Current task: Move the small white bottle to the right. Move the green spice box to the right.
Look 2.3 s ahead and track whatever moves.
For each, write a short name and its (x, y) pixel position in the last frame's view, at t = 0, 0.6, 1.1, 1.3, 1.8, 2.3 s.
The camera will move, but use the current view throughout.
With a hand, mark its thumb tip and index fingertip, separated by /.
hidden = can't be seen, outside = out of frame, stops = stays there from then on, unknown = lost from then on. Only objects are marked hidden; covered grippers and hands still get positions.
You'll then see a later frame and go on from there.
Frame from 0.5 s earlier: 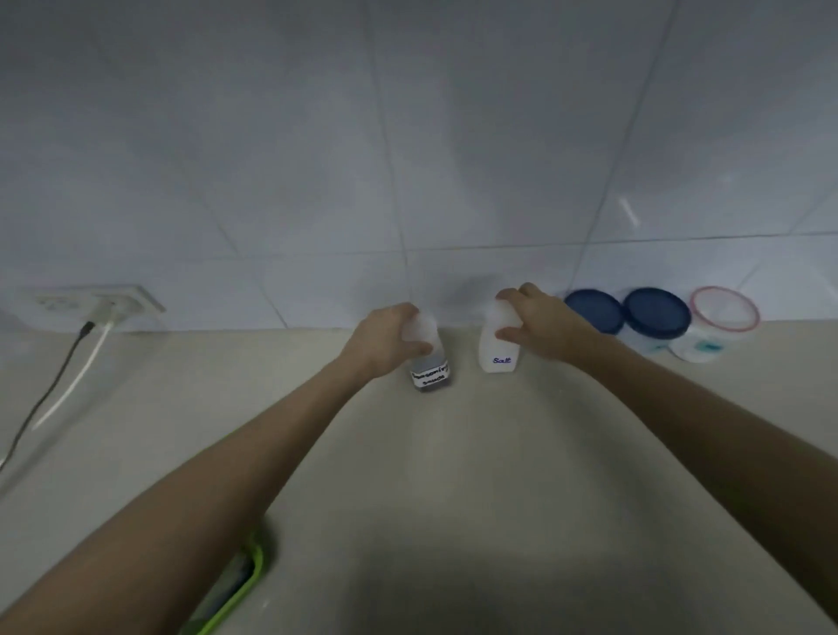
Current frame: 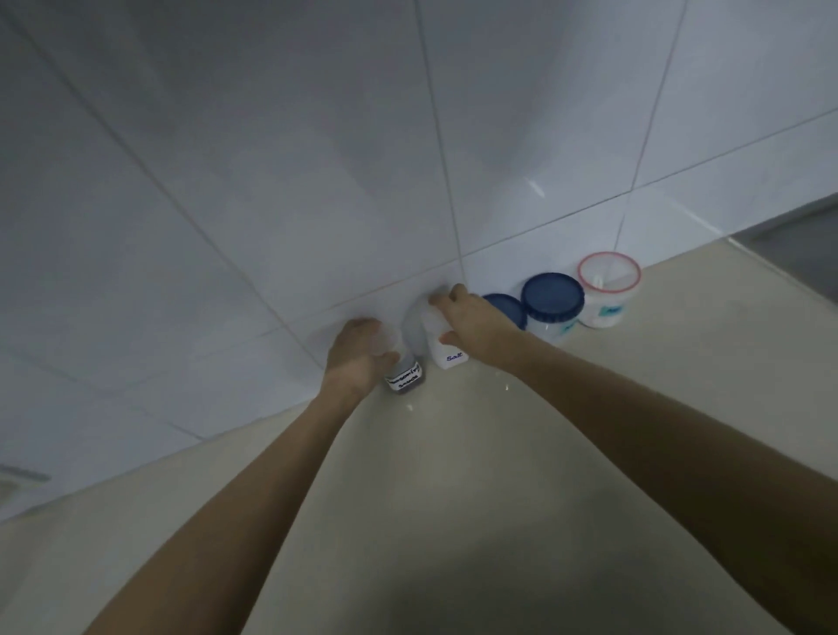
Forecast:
left hand: (397, 355)/(383, 326) (373, 409)/(367, 387) outside outside outside (292, 590)/(298, 576)
right hand: (445, 336)/(438, 297) (444, 382)/(441, 353) outside outside outside/(265, 608) (377, 510)/(403, 481)

